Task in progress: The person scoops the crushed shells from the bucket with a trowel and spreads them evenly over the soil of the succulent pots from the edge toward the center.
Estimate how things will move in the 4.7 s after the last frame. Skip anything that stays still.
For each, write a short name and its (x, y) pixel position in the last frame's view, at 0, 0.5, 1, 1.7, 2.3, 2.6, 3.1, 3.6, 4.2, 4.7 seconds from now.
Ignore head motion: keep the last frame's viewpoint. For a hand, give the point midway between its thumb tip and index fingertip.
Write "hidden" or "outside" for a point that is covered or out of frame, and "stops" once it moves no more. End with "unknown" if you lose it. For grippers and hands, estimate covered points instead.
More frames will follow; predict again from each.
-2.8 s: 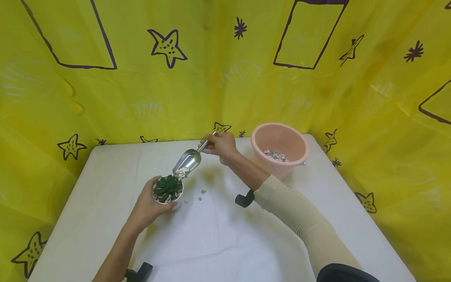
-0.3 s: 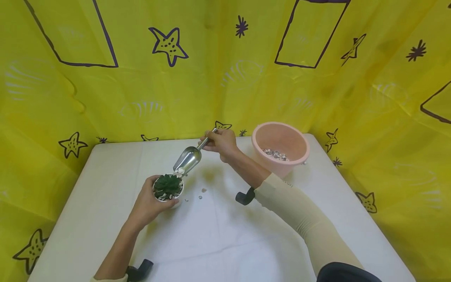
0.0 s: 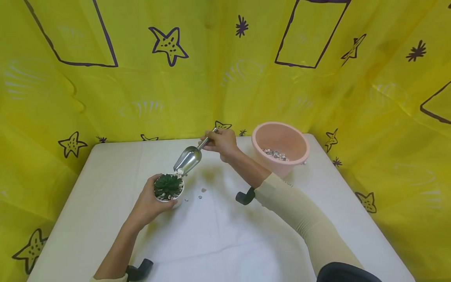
metal scoop trowel: (190, 157) (190, 157) (190, 157) (189, 157) (189, 158) (190, 157) (192, 156) (192, 156) (213, 140) (248, 123)
right hand: (209, 133) (209, 132) (209, 132) (206, 133) (206, 133) (207, 132) (208, 131) (211, 130) (235, 115) (277, 102)

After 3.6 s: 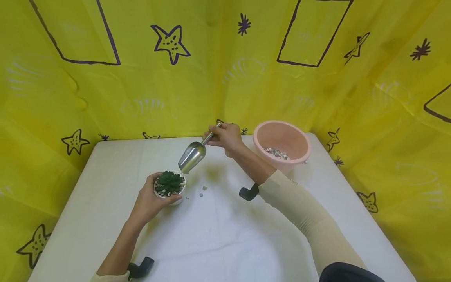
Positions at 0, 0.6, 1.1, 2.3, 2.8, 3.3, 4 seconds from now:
metal scoop trowel: (194, 154) (214, 138) (250, 122) (279, 143) (277, 148) (276, 151) hidden
right hand: (212, 129) (237, 114) (278, 100) (295, 122) (289, 129) (287, 133) unknown

